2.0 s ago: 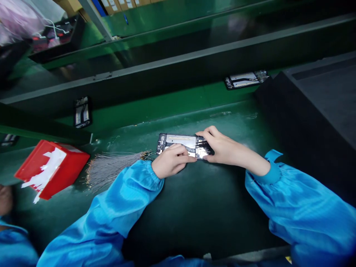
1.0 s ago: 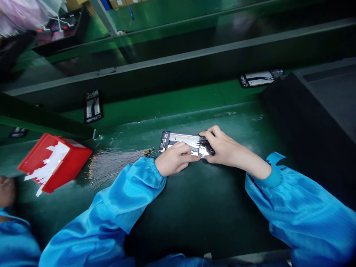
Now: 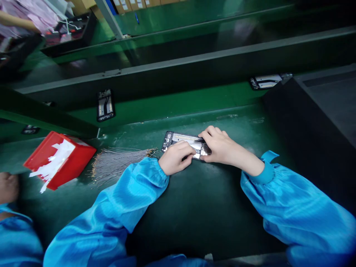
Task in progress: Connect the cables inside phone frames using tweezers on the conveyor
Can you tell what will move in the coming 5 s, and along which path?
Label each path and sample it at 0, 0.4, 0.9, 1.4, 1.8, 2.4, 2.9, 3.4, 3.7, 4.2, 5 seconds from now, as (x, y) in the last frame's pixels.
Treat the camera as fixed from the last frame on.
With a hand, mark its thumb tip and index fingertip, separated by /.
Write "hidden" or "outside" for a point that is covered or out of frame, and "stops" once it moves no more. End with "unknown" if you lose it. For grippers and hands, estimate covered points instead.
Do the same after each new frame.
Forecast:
open black phone frame: (187, 146) (185, 146) (183, 146) (184, 146) (190, 147) (226, 85) stops
open black phone frame: (106, 105) (106, 105) (106, 105) (106, 105) (119, 100) (126, 96) (197, 127) (221, 150) (209, 151) (198, 145) (201, 143)
black tweezers: (200, 140) (200, 140) (199, 142) (197, 141) (197, 141) (210, 118) (203, 133) (193, 151) (203, 136) (204, 134) (206, 139)
left hand: (192, 155)/(196, 158) (192, 154)/(194, 157) (193, 154)/(195, 157) (193, 159)/(194, 163) (150, 116)/(145, 108) (140, 111)/(138, 105) (166, 148)/(168, 142) (175, 150)/(174, 151) (184, 147)/(185, 149) (182, 147)/(183, 150) (184, 148)/(183, 151)
right hand: (203, 156)/(200, 140) (201, 156)/(200, 140) (200, 154)/(202, 141) (202, 155)/(200, 142) (195, 157)/(199, 141) (212, 121)/(214, 116) (190, 147)/(191, 141) (193, 151)/(194, 153) (200, 133)/(193, 139) (197, 138)/(197, 137) (194, 141)/(194, 143)

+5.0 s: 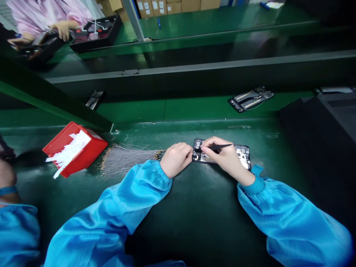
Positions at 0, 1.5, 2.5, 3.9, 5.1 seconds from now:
open black phone frame: (221, 154) (224, 156) (203, 152) (199, 152) (203, 152)
black tweezers: (216, 148) (265, 151) (247, 165) (224, 155) (216, 153)
left hand: (192, 153)/(191, 156) (196, 165)/(194, 168) (209, 166)/(208, 167) (211, 159)/(211, 162) (211, 168)/(215, 168)
right hand: (204, 148)/(203, 150) (253, 146)/(254, 150) (230, 166)/(228, 165) (222, 161)/(212, 142) (221, 162)/(209, 144)

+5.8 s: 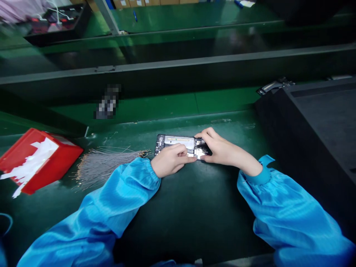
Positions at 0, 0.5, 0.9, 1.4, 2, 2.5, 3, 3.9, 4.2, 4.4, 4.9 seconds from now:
open black phone frame: (182, 147) (182, 147) (181, 148) (176, 148) (176, 148) (175, 149) (180, 152) (236, 93) stops
open black phone frame: (108, 102) (108, 102) (108, 102) (108, 102) (108, 102) (108, 102) (133, 99) (183, 121) (183, 126) (190, 135) (210, 154)
black tweezers: (202, 146) (202, 146) (200, 144) (195, 145) (193, 145) (192, 145) (190, 148) (195, 136) (191, 144) (189, 149) (183, 162)
left hand: (186, 159)/(196, 159) (186, 159)/(194, 160) (185, 159)/(193, 161) (185, 160)/(192, 162) (186, 154)/(186, 157) (183, 161)/(186, 164) (148, 120)/(146, 112) (167, 153)/(173, 141) (150, 156)/(151, 155) (150, 152)/(154, 150) (166, 147)/(163, 146)
right hand: (204, 156)/(194, 140) (204, 156)/(194, 140) (199, 156)/(195, 139) (197, 154)/(193, 140) (194, 155)/(188, 141) (196, 155)/(189, 141) (190, 160)/(188, 141) (192, 137)/(191, 126) (182, 147)/(181, 141) (180, 154)/(181, 147) (179, 159)/(182, 155)

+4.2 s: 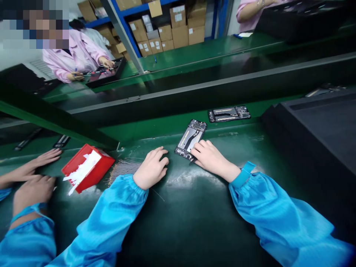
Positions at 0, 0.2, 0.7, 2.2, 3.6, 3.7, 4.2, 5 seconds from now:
open black phone frame: (191, 139) (196, 146) (214, 162) (201, 155) (208, 161) (209, 161) (206, 160) (202, 162)
black tweezers: (201, 156) (199, 161) (195, 173) (204, 151) (206, 156) (204, 155) (201, 158) (244, 157)
left hand: (165, 167)/(166, 165) (165, 163)/(168, 162) (179, 159)/(176, 158) (185, 163)/(184, 166) (185, 163)/(185, 165) (185, 163)/(184, 165) (185, 163)/(185, 166) (199, 176)/(195, 179)
right hand: (194, 159)/(192, 154) (192, 165)/(192, 159) (190, 170)/(193, 167) (196, 156)/(195, 155) (197, 158)/(196, 158) (197, 158)/(195, 157) (194, 161)/(192, 160) (235, 158)/(235, 159)

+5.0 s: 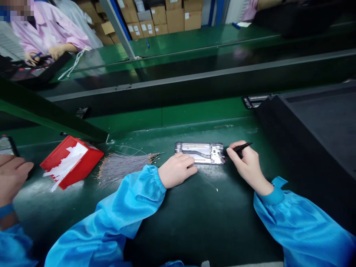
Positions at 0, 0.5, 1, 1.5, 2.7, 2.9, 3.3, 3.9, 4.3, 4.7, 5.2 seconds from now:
open black phone frame: (200, 154) (191, 153) (190, 153) (190, 153) (190, 154) stops
black tweezers: (239, 148) (235, 158) (234, 158) (234, 158) (212, 153) (213, 154) (212, 153) (210, 152) (208, 152) (207, 151) (202, 149)
left hand: (195, 168)/(190, 171) (198, 164)/(197, 166) (197, 164)/(196, 167) (198, 165)/(196, 168) (197, 159)/(198, 159) (196, 165)/(205, 163) (198, 169)/(207, 166) (193, 165)/(203, 165) (193, 166)/(202, 166) (193, 164)/(201, 164) (194, 165)/(199, 168)
right hand: (230, 150)/(230, 151) (222, 159)/(220, 157) (222, 161)/(220, 159) (221, 161)/(219, 159) (213, 160)/(202, 148) (213, 160)/(203, 150) (213, 160)/(203, 149) (211, 160)/(202, 149) (210, 160)/(203, 151) (208, 160)/(203, 150) (203, 161)/(201, 147)

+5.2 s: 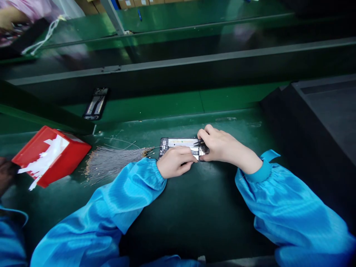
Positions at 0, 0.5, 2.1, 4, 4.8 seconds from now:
open black phone frame: (185, 149) (185, 149) (211, 90) stops
open black phone frame: (96, 104) (96, 104) (110, 98) (195, 152) (206, 138)
black tweezers: (201, 143) (199, 144) (211, 121) (206, 138) (202, 136)
left hand: (192, 161)/(197, 164) (189, 156)/(191, 158) (123, 108)/(109, 105) (182, 146)/(182, 145) (182, 147)/(181, 150)
right hand: (202, 156)/(200, 141) (200, 157)/(198, 144) (210, 122)/(212, 117) (195, 144)/(192, 143) (193, 142)/(193, 139)

